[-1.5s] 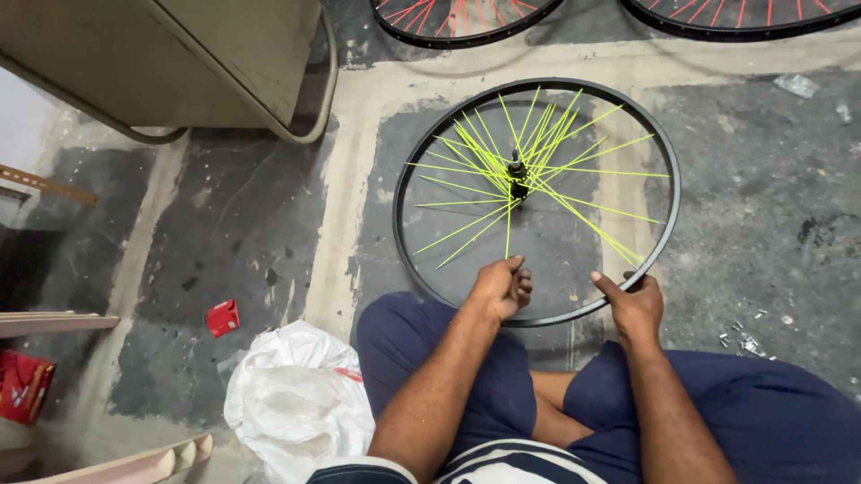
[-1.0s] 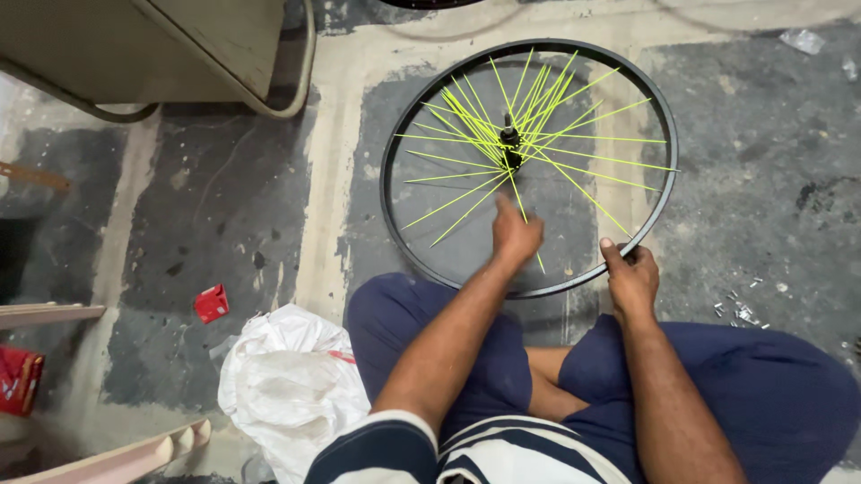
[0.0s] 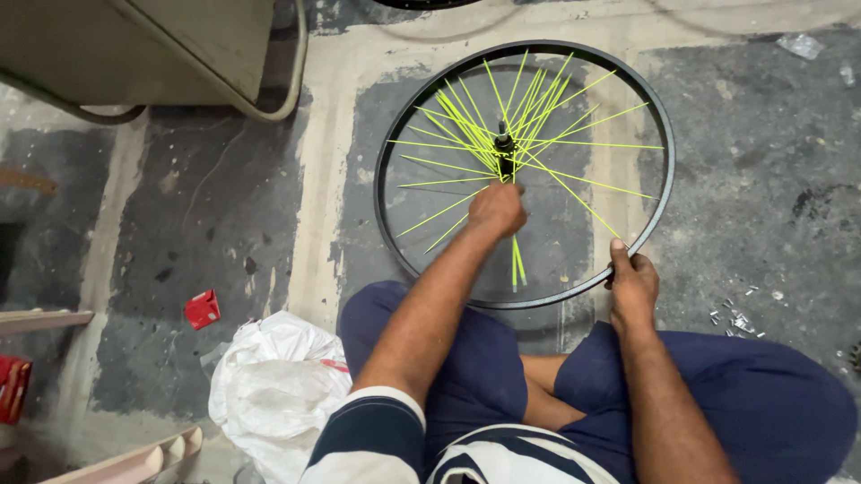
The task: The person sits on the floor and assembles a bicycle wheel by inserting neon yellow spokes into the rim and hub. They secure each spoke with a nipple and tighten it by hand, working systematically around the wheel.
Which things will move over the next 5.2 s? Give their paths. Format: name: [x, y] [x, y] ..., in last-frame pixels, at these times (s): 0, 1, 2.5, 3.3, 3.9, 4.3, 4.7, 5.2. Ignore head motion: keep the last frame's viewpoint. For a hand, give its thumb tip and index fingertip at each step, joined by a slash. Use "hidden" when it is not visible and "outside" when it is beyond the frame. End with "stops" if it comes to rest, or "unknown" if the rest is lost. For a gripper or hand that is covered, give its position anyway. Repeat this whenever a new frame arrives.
black bicycle wheel with neon yellow spokes: [523, 173] [526, 168] [500, 173] [497, 171] [499, 168] [504, 174] [511, 177] [514, 175]
left hand: [513, 206]/[516, 197] [536, 246]/[523, 226] [603, 244]/[605, 255] [597, 242]/[599, 254] [598, 242]/[602, 254] [586, 253]/[586, 238] [592, 266]/[605, 247] [598, 262]/[610, 243]
right hand: [619, 242]/[611, 257] [622, 240]/[615, 253] [621, 268]/[625, 261] [605, 266]/[622, 263] [607, 265]/[622, 261] [606, 277]/[615, 269] stops

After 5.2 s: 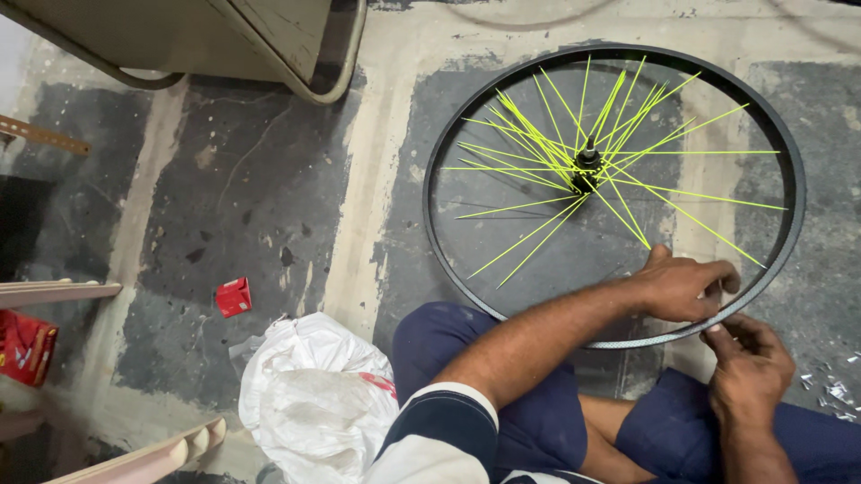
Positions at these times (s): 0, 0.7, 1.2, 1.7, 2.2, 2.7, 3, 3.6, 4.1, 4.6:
left hand: [713, 313]/[727, 291] [714, 313]/[726, 293] [714, 309]/[725, 290] [708, 309]/[725, 289] [713, 310]/[718, 296] [705, 307]/[709, 302] stops

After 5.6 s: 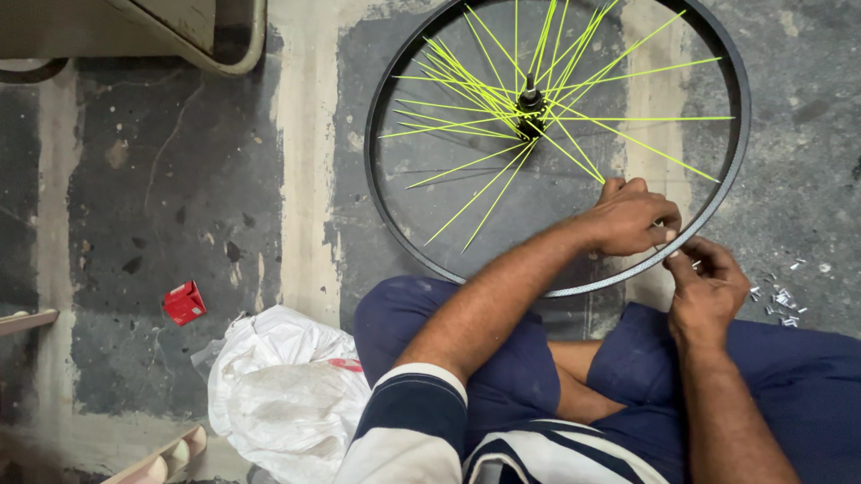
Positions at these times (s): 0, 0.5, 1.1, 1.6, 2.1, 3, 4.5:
left hand: [672, 238]/[668, 231] [637, 191]/[594, 172] [638, 252]/[629, 253] [664, 232]/[650, 218] stops
right hand: [671, 252]/[682, 242] [676, 247]/[680, 243] [695, 266]/[698, 251] [702, 253]/[707, 250] [687, 253]/[697, 254] [679, 250]/[686, 241] [670, 252]/[675, 246]

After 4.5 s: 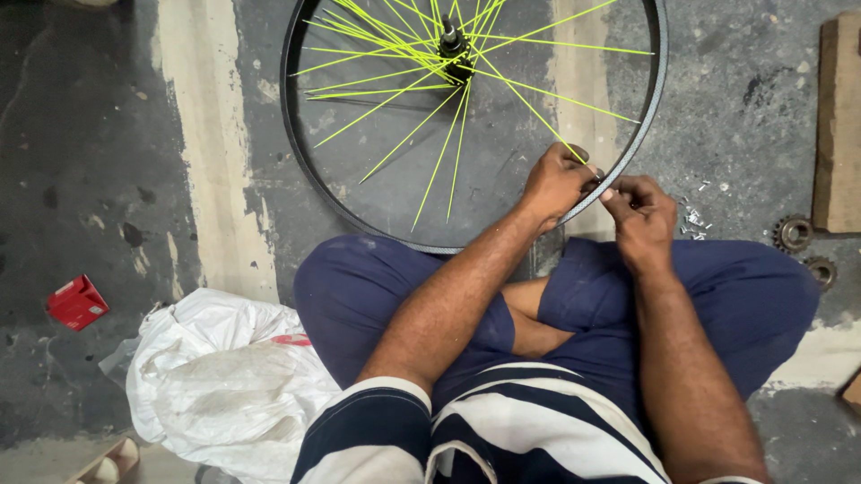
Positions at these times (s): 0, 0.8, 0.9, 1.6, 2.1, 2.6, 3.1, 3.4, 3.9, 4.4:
left hand: [594, 169]/[586, 157] [592, 170]/[585, 160] [594, 172]/[584, 165] [602, 190]/[609, 168] [601, 185]/[617, 157] [607, 180]/[616, 163] [603, 180]/[613, 159] [601, 176]/[615, 160] [595, 188]/[595, 180] [604, 177]/[597, 175]

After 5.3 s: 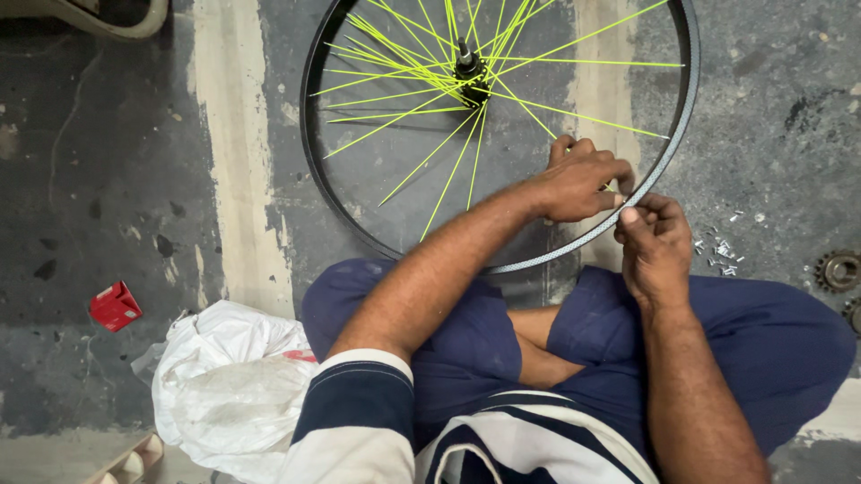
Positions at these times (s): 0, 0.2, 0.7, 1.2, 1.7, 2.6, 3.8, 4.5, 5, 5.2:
black bicycle wheel with neon yellow spokes: [499, 91] [498, 91] [499, 91] [497, 92] [501, 94] [521, 94] [519, 90] [512, 97] stops
left hand: [622, 199]/[621, 190] [621, 197]/[614, 194] [621, 197]/[615, 193] [616, 201]/[615, 194] [623, 198]/[622, 190] [546, 155]/[535, 168] [493, 113]/[486, 112] [458, 80]/[449, 78] [459, 77]/[457, 60] [467, 88]/[451, 84]
right hand: [628, 211]/[640, 198] [627, 210]/[639, 197] [626, 210]/[639, 198] [629, 208]/[639, 197] [633, 204]/[642, 194] [625, 195]/[615, 211] [625, 189]/[623, 202] [637, 186]/[627, 201] stops

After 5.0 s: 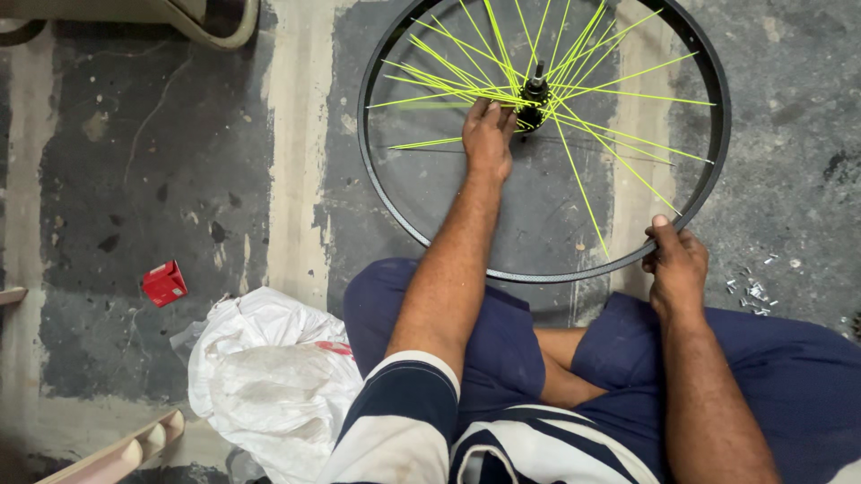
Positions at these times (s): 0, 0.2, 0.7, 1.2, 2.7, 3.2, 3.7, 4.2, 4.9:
black bicycle wheel with neon yellow spokes: [543, 125] [544, 126] [564, 138] [568, 137] [529, 130] [531, 131] [528, 131] [528, 128] [529, 119]
left hand: [495, 105]/[494, 90] [502, 115]/[487, 112] [573, 202]/[578, 210] [617, 255]/[616, 269] [648, 210]/[657, 217] [648, 210]/[657, 217] [642, 207]/[650, 217] [649, 211]/[649, 220] [647, 221]/[650, 203]
right hand: [661, 219]/[652, 232] [662, 217]/[652, 231] [658, 229]/[659, 248] [699, 235]/[690, 234] [675, 240]/[678, 231] [667, 236]/[673, 231] [657, 235]/[664, 228] [659, 231]/[675, 225] [649, 231]/[660, 228]

